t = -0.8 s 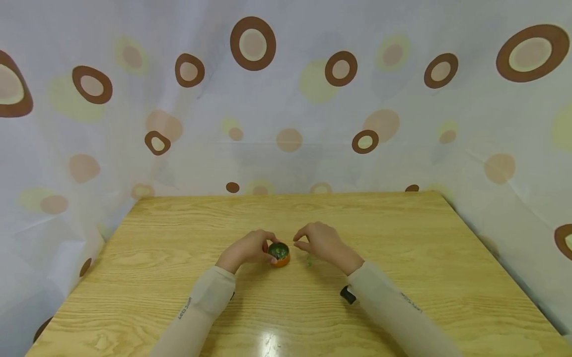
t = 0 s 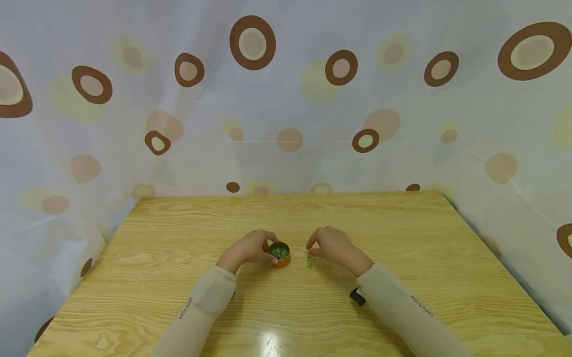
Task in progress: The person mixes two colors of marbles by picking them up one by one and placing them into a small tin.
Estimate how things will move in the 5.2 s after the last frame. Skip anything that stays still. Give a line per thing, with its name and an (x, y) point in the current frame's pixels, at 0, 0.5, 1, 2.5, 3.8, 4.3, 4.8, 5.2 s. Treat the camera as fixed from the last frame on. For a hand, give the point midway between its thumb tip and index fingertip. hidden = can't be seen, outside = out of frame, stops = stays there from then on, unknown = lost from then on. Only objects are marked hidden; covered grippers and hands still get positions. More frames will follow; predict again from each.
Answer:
pale green glass marble: (309, 256) (309, 256) (308, 256) (292, 244) (281, 245) hidden hidden hidden
right hand: (314, 249) (315, 252) (313, 252) (297, 242) (286, 242) (290, 241) (303, 244) (311, 252)

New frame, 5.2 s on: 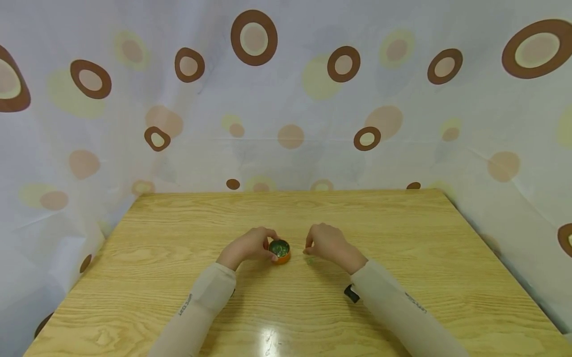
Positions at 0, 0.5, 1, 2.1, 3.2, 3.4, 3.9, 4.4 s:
pale green glass marble: (310, 261) (310, 261) (310, 260) (297, 249) (285, 244) hidden hidden hidden
right hand: (311, 250) (315, 256) (315, 260) (302, 248) (291, 243) (291, 242) (295, 239) (302, 238)

